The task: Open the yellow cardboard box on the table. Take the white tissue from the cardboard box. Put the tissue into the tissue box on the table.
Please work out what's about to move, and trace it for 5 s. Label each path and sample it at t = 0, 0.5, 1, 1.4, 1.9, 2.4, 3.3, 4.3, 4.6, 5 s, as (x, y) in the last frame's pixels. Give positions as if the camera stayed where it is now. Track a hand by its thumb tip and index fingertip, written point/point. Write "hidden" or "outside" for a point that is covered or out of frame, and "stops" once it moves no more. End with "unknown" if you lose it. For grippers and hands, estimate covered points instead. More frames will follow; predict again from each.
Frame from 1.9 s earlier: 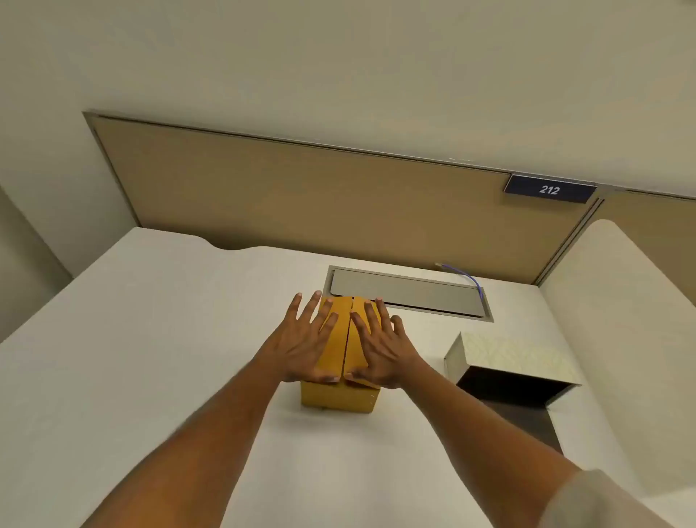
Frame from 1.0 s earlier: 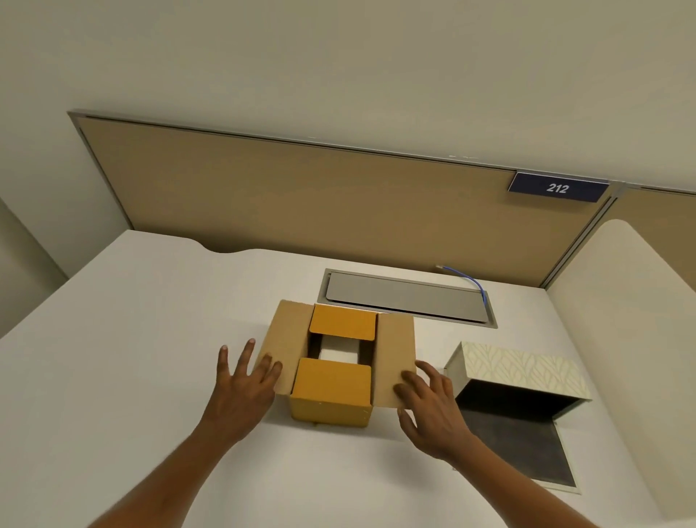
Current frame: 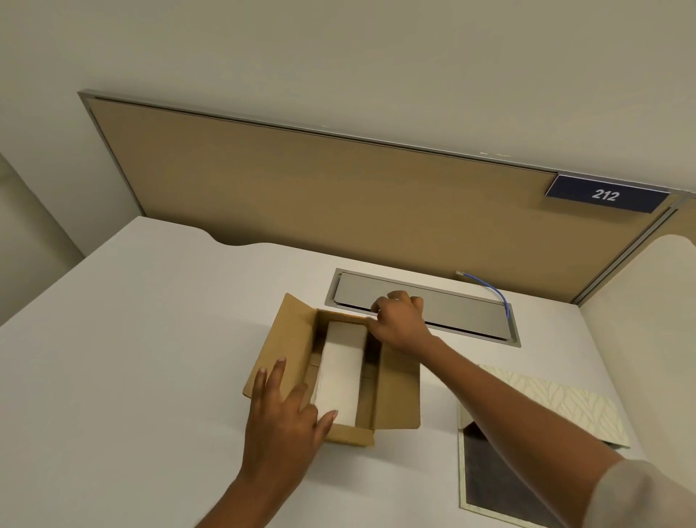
stack of white tissues: (340, 372) (340, 372) (343, 381) (342, 378) (347, 378) (350, 378) (355, 381) outside (577, 517) (567, 495)
left hand: (331, 409)/(304, 423) (329, 436)/(301, 450) (335, 392)/(315, 372) (346, 401)/(315, 383) (355, 397)/(327, 387) (360, 393)/(336, 387) (354, 364)/(332, 349) (513, 476)/(494, 447) (523, 475)/(493, 445) (516, 457)/(491, 437)
right hand: (369, 318)/(374, 310) (376, 293)/(380, 274) (344, 361)/(322, 345) (339, 357)/(318, 350) (340, 355)/(329, 350) (348, 355)/(338, 348) (368, 350)/(331, 330) (596, 510)/(592, 484) (594, 502)/(589, 483) (580, 477)/(582, 459)

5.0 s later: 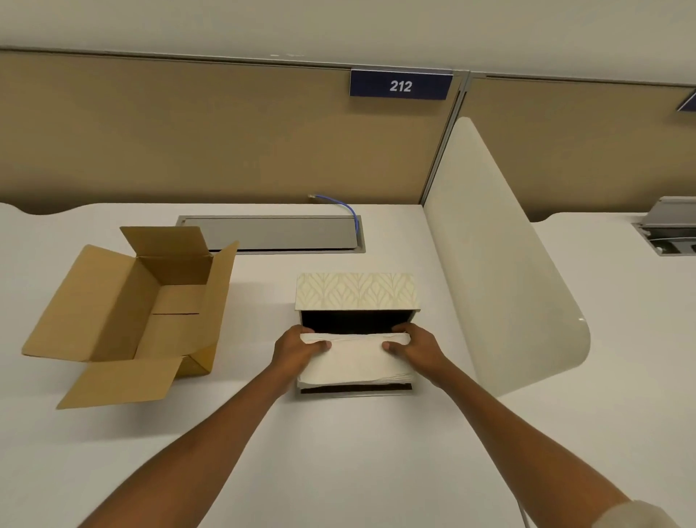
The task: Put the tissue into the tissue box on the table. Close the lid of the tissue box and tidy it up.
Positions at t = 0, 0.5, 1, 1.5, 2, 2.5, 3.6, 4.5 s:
cream patterned tissue box: (357, 311) (357, 311) (357, 311) (357, 311) (357, 311) (357, 311) (363, 309) (362, 339)
left hand: (329, 343)/(314, 333) (332, 344)/(302, 326) (336, 387)/(340, 319) (322, 386)/(342, 329) (324, 386)/(344, 327) (331, 384)/(344, 320) (358, 296)/(343, 262) (360, 366)/(351, 319)
right hand: (383, 343)/(392, 330) (382, 339)/(403, 332) (393, 398)/(376, 337) (399, 384)/(376, 337) (398, 383)/(375, 337) (392, 387)/(377, 333) (369, 381)/(376, 370) (374, 418)/(379, 412)

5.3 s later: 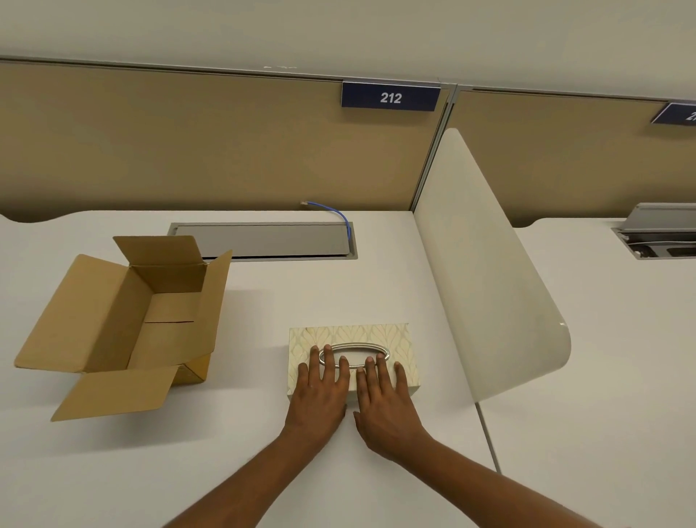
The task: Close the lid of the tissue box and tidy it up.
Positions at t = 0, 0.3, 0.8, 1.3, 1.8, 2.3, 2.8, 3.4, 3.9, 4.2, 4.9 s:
left hand: (329, 418)/(332, 372) (307, 419)/(323, 379) (311, 411)/(325, 377) (319, 411)/(327, 372) (324, 412)/(328, 370) (311, 405)/(331, 368) (308, 416)/(328, 372) (315, 420)/(331, 373) (314, 408)/(331, 368) stops
right hand: (357, 412)/(366, 371) (373, 394)/(368, 366) (382, 383)/(376, 360) (379, 368)/(372, 352) (378, 366)/(374, 349) (384, 405)/(379, 370) (411, 401)/(405, 354) (416, 400)/(402, 377) (433, 395)/(404, 385) (416, 374)/(418, 371) (413, 348)/(404, 351)

